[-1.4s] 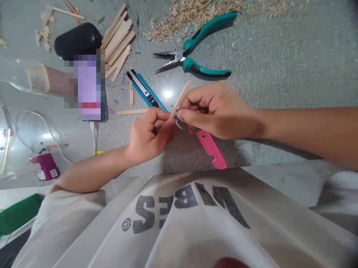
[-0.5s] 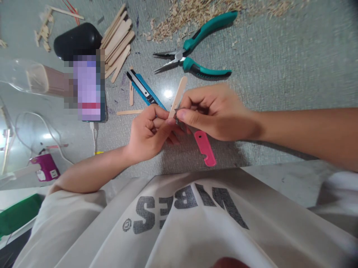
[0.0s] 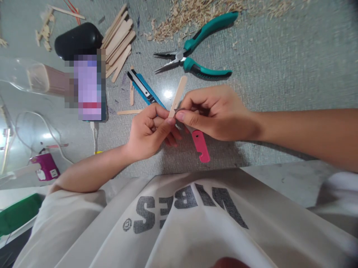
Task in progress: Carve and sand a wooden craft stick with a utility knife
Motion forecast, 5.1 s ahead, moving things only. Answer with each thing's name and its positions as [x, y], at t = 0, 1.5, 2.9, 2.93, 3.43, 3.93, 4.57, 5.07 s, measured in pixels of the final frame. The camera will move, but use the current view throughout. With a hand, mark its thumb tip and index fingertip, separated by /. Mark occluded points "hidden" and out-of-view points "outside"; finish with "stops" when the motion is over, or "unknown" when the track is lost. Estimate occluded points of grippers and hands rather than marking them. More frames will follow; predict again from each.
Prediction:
slotted wooden craft stick: [178, 97] [174, 98] [177, 125] [176, 128] [175, 108] [175, 100] [194, 131] [195, 140]
pink folding utility knife: [197, 136] [207, 131] [200, 140] [201, 141] [215, 116] hidden hidden hidden
left hand: [180, 114]/[166, 123] [168, 110]/[164, 117] [189, 130]/[171, 124] [185, 130]/[169, 120] [162, 114]/[147, 118] [161, 115]/[161, 113] [183, 145]/[173, 134] [184, 154]/[176, 138]
right hand: [171, 118]/[190, 124] [175, 113]/[195, 119] [173, 128]/[182, 128] [173, 131]/[183, 131] [193, 83]/[196, 93] [209, 114]/[204, 117] [195, 126]/[197, 122] [197, 134]/[199, 130]

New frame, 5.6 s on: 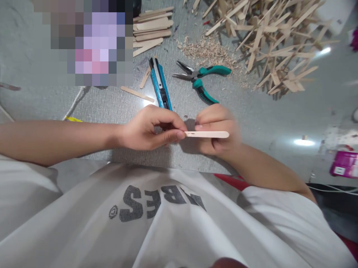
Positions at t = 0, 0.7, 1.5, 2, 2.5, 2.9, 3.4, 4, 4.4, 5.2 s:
slotted wooden craft stick: [206, 135] [205, 140] [205, 158] [206, 152] [204, 147] [204, 148] [202, 147] [202, 137] [202, 136] [198, 126]
left hand: [194, 149]/[179, 141] [200, 146]/[181, 143] [179, 137]/[184, 151] [177, 141]/[177, 150] [178, 142]/[175, 149] [173, 142]/[175, 150] [174, 144]/[173, 151] [182, 143]/[177, 146] [201, 150]/[177, 146] [206, 145]/[180, 142]
right hand: [189, 134]/[194, 131] [189, 144]/[185, 137] [188, 150]/[187, 149] [182, 145]/[183, 140] [177, 147]/[191, 142] [184, 147]/[187, 150] unknown

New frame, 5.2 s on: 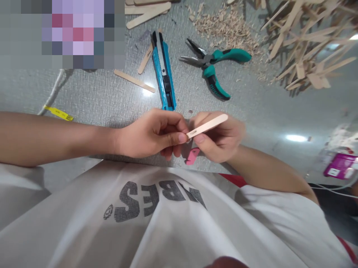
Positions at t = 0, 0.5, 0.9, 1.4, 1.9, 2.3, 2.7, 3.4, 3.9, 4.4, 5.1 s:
slotted wooden craft stick: [206, 127] [201, 124] [198, 125] [203, 108] [198, 103] [192, 100] [194, 95] [188, 98] [193, 99] [195, 99] [200, 103]
pink folding utility knife: [193, 152] [190, 152] [188, 153] [190, 142] [197, 142] [186, 146] [189, 141] [193, 144] [193, 143] [194, 142] [197, 139]
left hand: [217, 153]/[182, 143] [214, 156]/[179, 144] [181, 147]/[172, 143] [189, 124]/[177, 126] [184, 127]/[173, 128] [177, 115]/[169, 124] [198, 111]/[175, 118] [199, 117]/[173, 120] [201, 115]/[172, 120] [202, 118]/[173, 120] [197, 120]/[172, 124]
right hand: [189, 139]/[192, 140] [188, 140]/[195, 141] [182, 141]/[190, 140] [183, 133]/[183, 128] [182, 120]/[194, 127] [175, 114]/[196, 128] [179, 108]/[195, 126] [186, 114]/[200, 132] [185, 114]/[201, 130] stops

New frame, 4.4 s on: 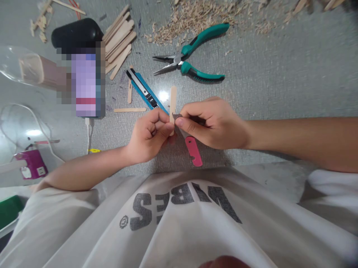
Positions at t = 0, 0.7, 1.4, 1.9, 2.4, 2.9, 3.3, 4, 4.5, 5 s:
slotted wooden craft stick: [173, 106] [181, 107] [180, 105] [181, 106] [180, 104] [175, 101] [177, 104] [166, 100] [158, 94] [169, 100]
pink folding utility knife: [191, 143] [196, 138] [193, 133] [191, 138] [185, 139] [184, 143] [184, 146] [185, 109] [181, 116] [189, 138]
left hand: [181, 122]/[166, 129] [180, 123]/[168, 133] [181, 123]/[167, 132] [186, 124]/[168, 131] [187, 121]/[167, 130] [183, 115]/[166, 126] [188, 120]/[167, 127] [171, 110]/[158, 124] [162, 104]/[151, 119] [175, 113]/[158, 125]
right hand: [169, 123]/[196, 129] [172, 120]/[199, 127] [168, 113]/[195, 123] [170, 119]/[192, 129] [163, 117]/[187, 128] [170, 114]/[190, 122] [167, 120]/[185, 128] [180, 102]/[191, 119] [166, 117]/[182, 122] [162, 121]/[178, 126]

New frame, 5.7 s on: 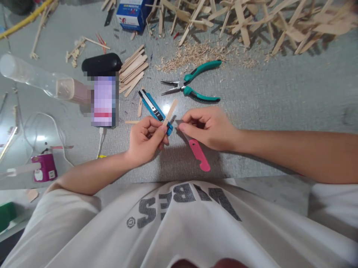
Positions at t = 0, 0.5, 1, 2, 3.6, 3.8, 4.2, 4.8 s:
slotted wooden craft stick: [169, 114] [170, 127] [158, 121] [164, 112] [182, 125] [183, 134] [183, 142] [184, 143]
pink folding utility knife: [194, 146] [194, 142] [177, 114] stops
narrow wooden strip: [140, 107] [140, 107] [146, 110] [165, 121] [175, 136] hidden hidden hidden
left hand: [174, 123]/[160, 131] [166, 140]/[160, 145] [154, 136]/[150, 139] [164, 122]/[156, 131] [168, 140]/[169, 141] [167, 142]/[166, 140] [176, 149]/[166, 143] [166, 143]/[164, 149]
right hand: [173, 132]/[186, 136] [173, 113]/[177, 115] [131, 106]/[137, 107] [153, 128]/[169, 130] [165, 138]/[179, 142] [168, 140]/[183, 142] [173, 139]/[178, 144] [180, 138]/[177, 145]

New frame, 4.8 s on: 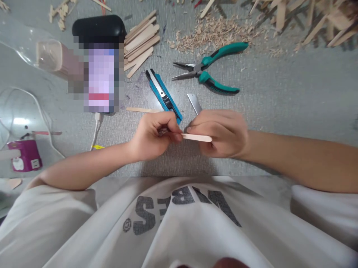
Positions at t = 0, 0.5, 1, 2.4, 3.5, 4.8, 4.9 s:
slotted wooden craft stick: [196, 138] [195, 140] [192, 132] [194, 130] [175, 105] [165, 92] [164, 91]
narrow wooden strip: hidden hidden hidden hidden [182, 116] [198, 101] [196, 103]
left hand: [174, 136]/[172, 143] [179, 141]/[171, 144] [183, 143]/[171, 141] [182, 147]/[171, 144] [187, 120]/[170, 133] [184, 114]/[156, 139] [181, 112]/[159, 134]
right hand: [194, 131]/[188, 139] [196, 133]/[191, 141] [197, 129]/[191, 139] [185, 134]/[189, 143] [184, 116]/[190, 130] [209, 102]/[200, 117] [205, 102]/[202, 117]

